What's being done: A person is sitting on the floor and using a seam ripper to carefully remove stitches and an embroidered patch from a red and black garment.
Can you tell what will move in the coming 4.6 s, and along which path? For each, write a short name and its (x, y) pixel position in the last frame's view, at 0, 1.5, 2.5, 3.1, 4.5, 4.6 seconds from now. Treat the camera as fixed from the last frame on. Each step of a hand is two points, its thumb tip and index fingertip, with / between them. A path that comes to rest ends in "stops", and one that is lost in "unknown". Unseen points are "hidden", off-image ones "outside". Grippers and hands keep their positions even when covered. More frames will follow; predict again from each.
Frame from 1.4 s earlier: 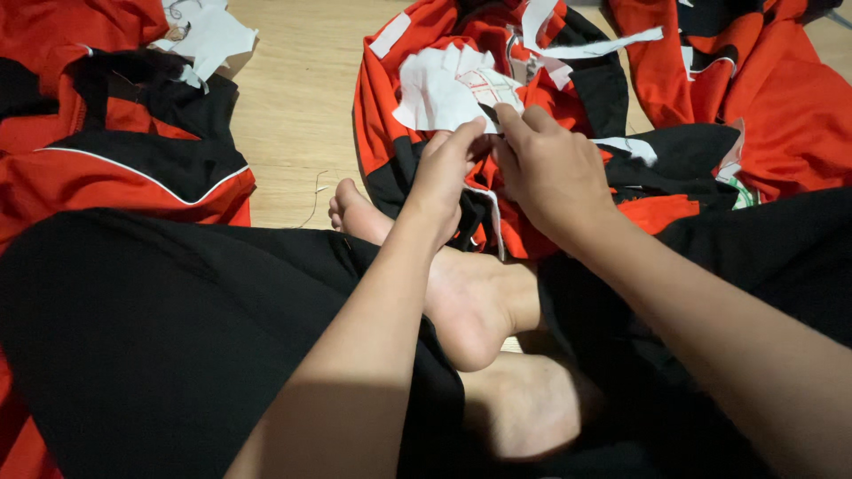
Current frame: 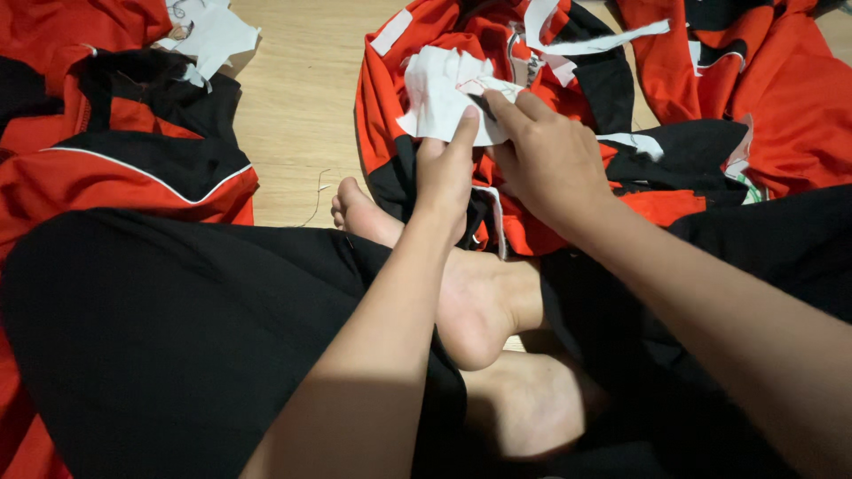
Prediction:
black thread snips: (485, 108) (492, 122) (492, 129) (474, 109) (510, 157) (503, 154)
red and black jacket with embroidered patches: (535, 120) (532, 118) (531, 117) (527, 114) (521, 117) (515, 117)
wide white backing piece: (442, 93) (435, 98) (435, 98) (432, 97) (439, 112) (431, 117)
left hand: (471, 110)/(462, 90) (466, 105)/(458, 106) (449, 104)/(448, 103) (448, 113)/(440, 92) (454, 131)/(439, 135) (454, 143)/(441, 147)
right hand: (494, 138)/(489, 90) (493, 148)/(492, 121) (481, 146)/(490, 120) (485, 122)/(473, 93) (504, 173)/(502, 130) (507, 170)/(494, 128)

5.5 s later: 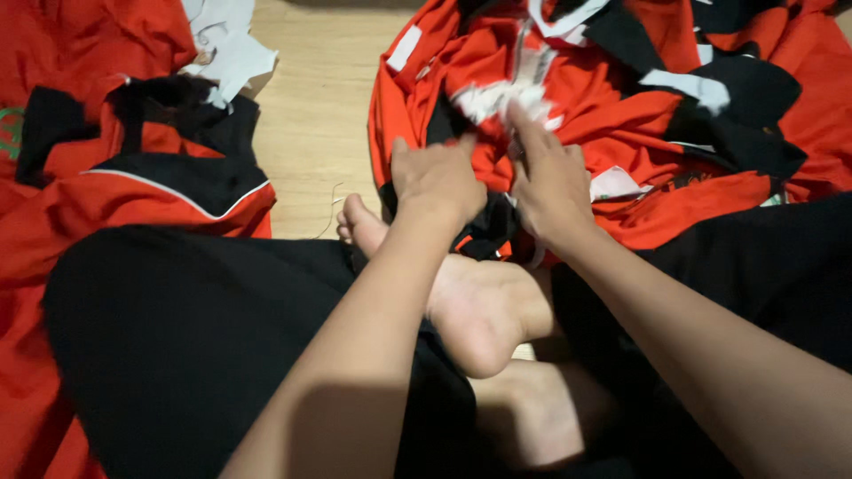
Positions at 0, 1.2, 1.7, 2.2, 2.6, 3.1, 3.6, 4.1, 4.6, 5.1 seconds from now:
black thread snips: (515, 146) (605, 129) (537, 179) (518, 173) (516, 169) (516, 170) (515, 172) (519, 164) (512, 158) (618, 164)
red and black jacket with embroidered patches: (552, 120) (544, 138) (542, 138) (535, 134) (532, 133) (532, 133) (535, 137) stops
wide white backing piece: (495, 104) (520, 147) (507, 147) (493, 143) (491, 140) (490, 140) (492, 151) (489, 177) (488, 178) (471, 202)
short white backing strip: (535, 250) (535, 250) hidden hidden hidden hidden hidden hidden hidden (564, 260)
left hand: (476, 175)/(474, 141) (518, 167)/(512, 161) (506, 153)/(508, 159) (494, 146)/(494, 154) (490, 147)/(493, 155) (491, 150)/(495, 156) (495, 161)/(498, 168) (489, 170)/(482, 189) (484, 171)/(479, 187) (444, 180)/(413, 135)
right hand: (517, 155)/(512, 112) (604, 137)/(612, 121) (532, 199)/(533, 165) (509, 195)/(520, 171) (506, 182)/(517, 165) (505, 182)/(515, 167) (502, 182)/(516, 167) (504, 176)/(522, 157) (501, 176)/(520, 157) (606, 167)/(615, 161)

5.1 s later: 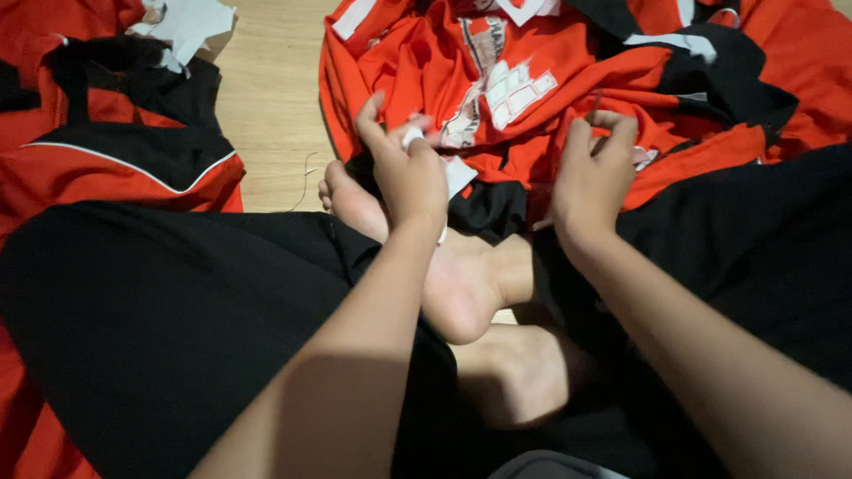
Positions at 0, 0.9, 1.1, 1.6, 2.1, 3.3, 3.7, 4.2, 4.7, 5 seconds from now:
black thread snips: (594, 122) (547, 134) (582, 114) (706, 44) (648, 58) (711, 38) (615, 3) (536, 54) outside (617, 103)
red and black jacket with embroidered patches: (513, 100) (510, 107) (506, 101) (521, 99) (521, 99) (521, 99) (521, 99) (521, 99) (521, 99) (503, 75)
wide white backing piece: (446, 166) (449, 161) (418, 154) (425, 144) (481, 114) (665, 29) (534, 28) (444, 79) (350, 94) (350, 94)
long white backing strip: (522, 12) (522, 12) (522, 12) (522, 12) (522, 12) outside outside (402, 22) (204, 85) (204, 85)
short white backing strip: (542, 224) (572, 186) (579, 178) (658, 191) (711, 179) hidden hidden (485, 134) (366, 151) (288, 162)
left hand: (417, 144)/(383, 97) (428, 119)/(460, 98) (412, 98)/(396, 105) (428, 91)/(418, 143) (496, 59)/(476, 111) (680, 8)/(662, 21) (562, 5)/outside (411, 29)/(391, 10) (459, 95)/(444, 81) (543, 200)/(533, 126)
right hand: (582, 125)/(591, 120) (532, 135)/(539, 107) (555, 92)/(551, 113) (681, 42)/(656, 79) (596, 99)/(619, 110) (680, 39)/(701, 41) outside/(559, 36) (528, 12)/outside outside (608, 139)/(624, 128)

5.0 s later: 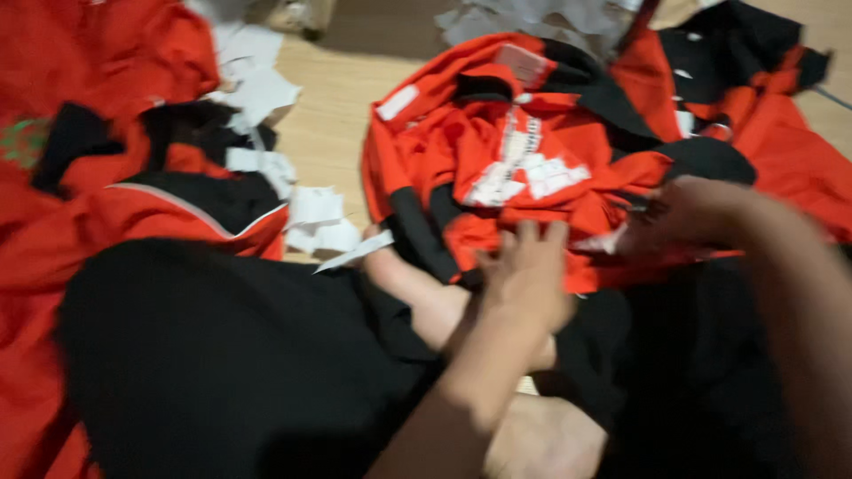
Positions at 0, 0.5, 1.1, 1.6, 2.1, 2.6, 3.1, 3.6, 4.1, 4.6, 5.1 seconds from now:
black thread snips: (639, 210) (609, 209) (641, 213) (647, 208) (604, 215) (570, 247) (585, 222) (566, 193) (629, 205) (616, 194) hidden
red and black jacket with embroidered patches: (532, 173) (476, 165) (477, 160) (479, 152) (473, 161) (475, 157) (482, 162) (470, 163) (484, 162) (477, 167) (479, 168)
left hand: (568, 295)/(560, 227) (489, 167)/(466, 175) (541, 253)/(503, 236) (578, 224)/(551, 194) (559, 224)/(571, 191) (475, 187)/(478, 198) (545, 229)/(540, 214) (516, 231)/(512, 203) (556, 221)/(551, 211) (542, 199)/(536, 198) (538, 195)/(540, 196)
right hand: (631, 243)/(646, 233) (571, 202)/(571, 204) (591, 203)/(597, 190) (604, 197)/(606, 184) (562, 211)/(564, 202) (553, 242)/(553, 238) (547, 239)/(551, 225) (530, 231)/(541, 217) (575, 206)/(595, 197) (625, 190)/(625, 191) (570, 220)/(563, 207)

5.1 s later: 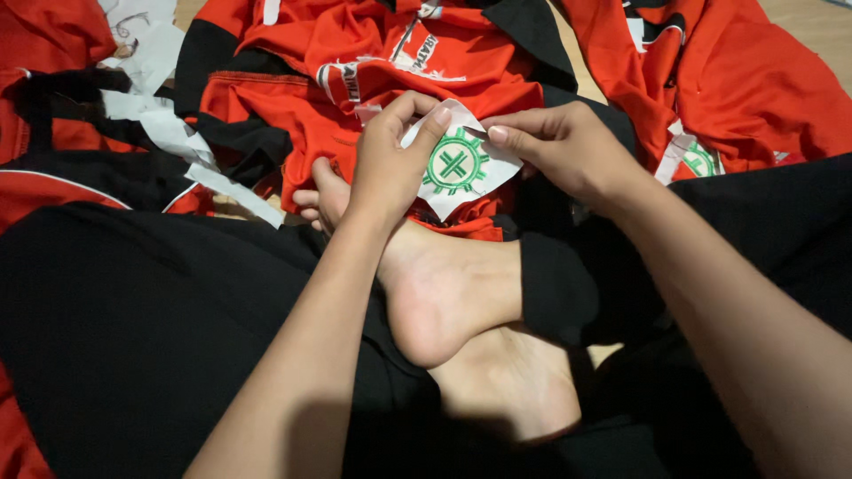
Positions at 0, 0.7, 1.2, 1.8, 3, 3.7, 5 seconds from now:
black thread snips: hidden hidden hidden (478, 117) (476, 141) stops
left hand: (450, 108)/(453, 111) (445, 119)/(439, 131) (439, 118)/(437, 135) (462, 140)/(441, 114) (476, 147)/(466, 137) (472, 143)/(464, 128) (481, 155)/(469, 141)
right hand: (489, 133)/(483, 121) (471, 134)/(460, 134) (450, 146)/(448, 151) (492, 120)/(481, 123) (490, 145)/(479, 140) (483, 139)/(472, 141) (488, 142)/(479, 154)

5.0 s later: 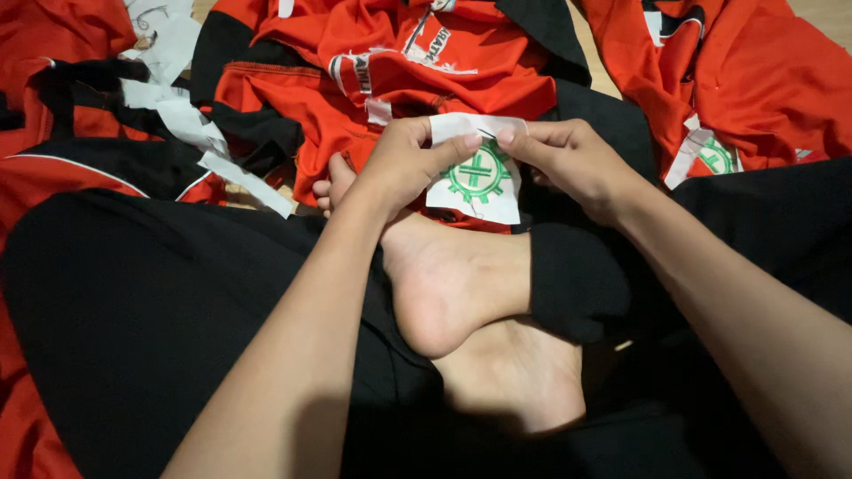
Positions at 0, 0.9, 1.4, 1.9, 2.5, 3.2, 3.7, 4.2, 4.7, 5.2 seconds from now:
black thread snips: (489, 136) (486, 140) (536, 126) (527, 137) (524, 154) (530, 141) (534, 131) (516, 138) (520, 136) (522, 128)
left hand: (490, 145)/(479, 133) (495, 161)/(489, 150) (475, 110)/(476, 103) (478, 121)/(479, 116) (491, 138)/(493, 134) (485, 171)/(482, 162) (470, 113)/(468, 91) (465, 126)/(479, 109) (489, 124)/(492, 116) (484, 131)/(495, 123)
right hand: (498, 133)/(488, 146) (502, 120)/(491, 138) (534, 97)/(545, 125) (515, 111)/(514, 139) (501, 121)/(517, 154) (494, 146)/(506, 172) (525, 98)/(529, 131) (508, 115)/(523, 152) (514, 111)/(529, 149) (518, 111)/(529, 149)

